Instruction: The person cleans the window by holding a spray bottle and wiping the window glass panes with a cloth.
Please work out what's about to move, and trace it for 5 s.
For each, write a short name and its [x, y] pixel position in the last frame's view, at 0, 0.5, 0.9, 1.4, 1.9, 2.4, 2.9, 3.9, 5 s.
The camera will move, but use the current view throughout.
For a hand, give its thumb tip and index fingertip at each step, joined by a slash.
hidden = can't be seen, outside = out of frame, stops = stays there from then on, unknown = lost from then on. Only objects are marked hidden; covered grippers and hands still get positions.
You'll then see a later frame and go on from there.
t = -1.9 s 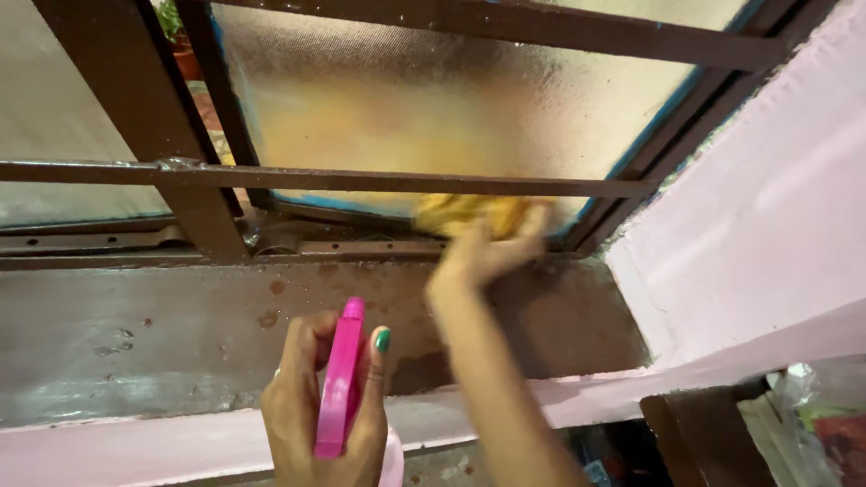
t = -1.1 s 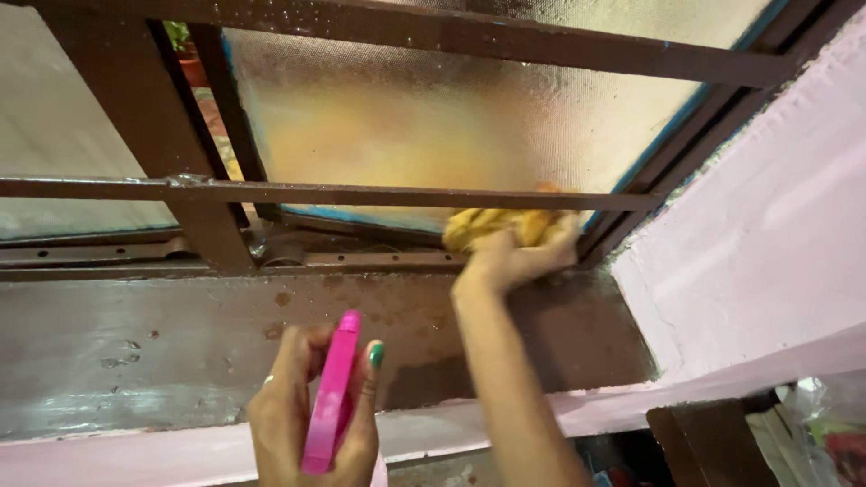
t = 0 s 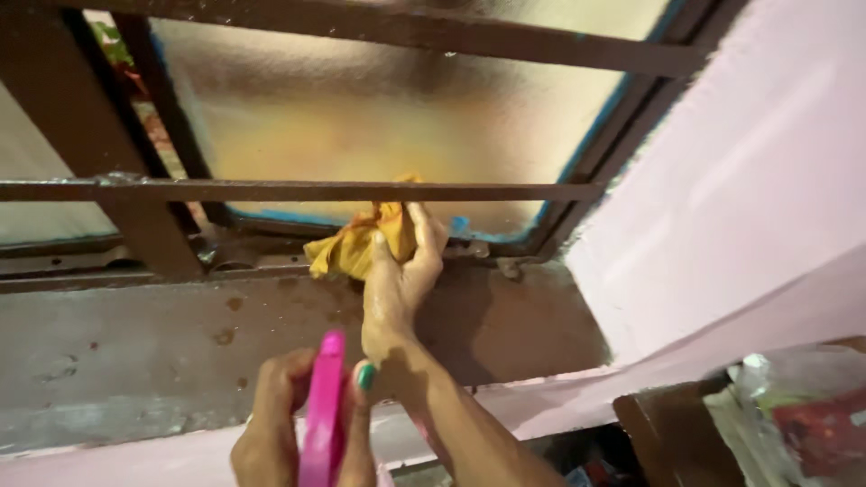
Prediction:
pink spray bottle: [323, 410] [306, 454] [318, 452] [289, 415] [291, 385] [285, 376] [272, 362] [223, 340] [297, 354]
yellow cloth: [363, 241] [500, 237] [404, 220] [424, 193] [425, 179] [372, 187] [329, 176] [242, 111] [355, 162]
left hand: [361, 368]/[329, 358] [352, 428]/[305, 427] [359, 419]/[321, 418] [335, 386]/[290, 388] [325, 362]/[282, 369] [315, 353]/[275, 356] [300, 345]/[261, 352] [257, 319]/[214, 329] [326, 338]/[293, 338]
right hand: [376, 237]/[404, 201] [515, 233]/[557, 224] [415, 233]/[449, 199] [423, 201]/[464, 177] [428, 198]/[452, 158] [360, 203]/[325, 178] [301, 185]/[246, 164] [228, 148]/[174, 98] [356, 190]/[330, 178]

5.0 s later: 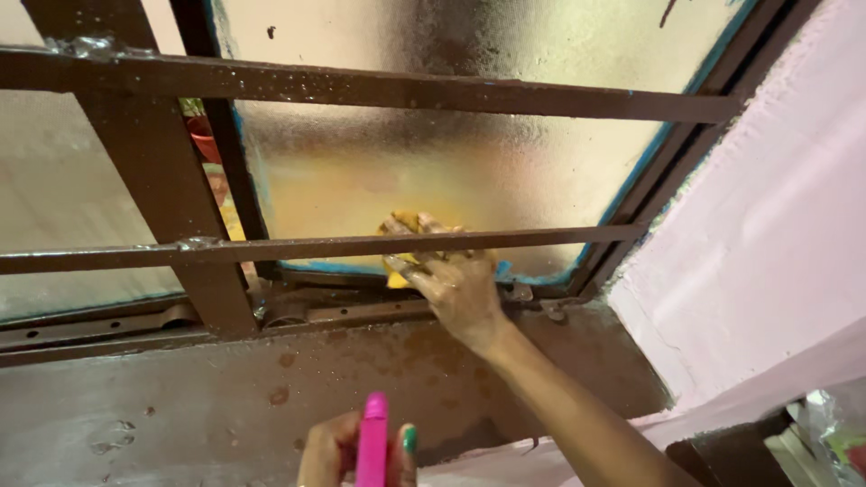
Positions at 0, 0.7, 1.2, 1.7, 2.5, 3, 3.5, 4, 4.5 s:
pink spray bottle: [374, 442] [431, 467] [449, 445] outside hidden hidden hidden [236, 151] hidden
yellow cloth: [417, 243] [494, 316] [621, 261] [777, 360] outside hidden hidden hidden [562, 17]
left hand: [400, 424]/[369, 425] [458, 422]/[434, 419] [483, 408]/[449, 409] outside unknown
right hand: [418, 270]/[394, 260] [507, 333]/[484, 328] [637, 289]/[609, 283] [781, 379]/[773, 380] outside unknown

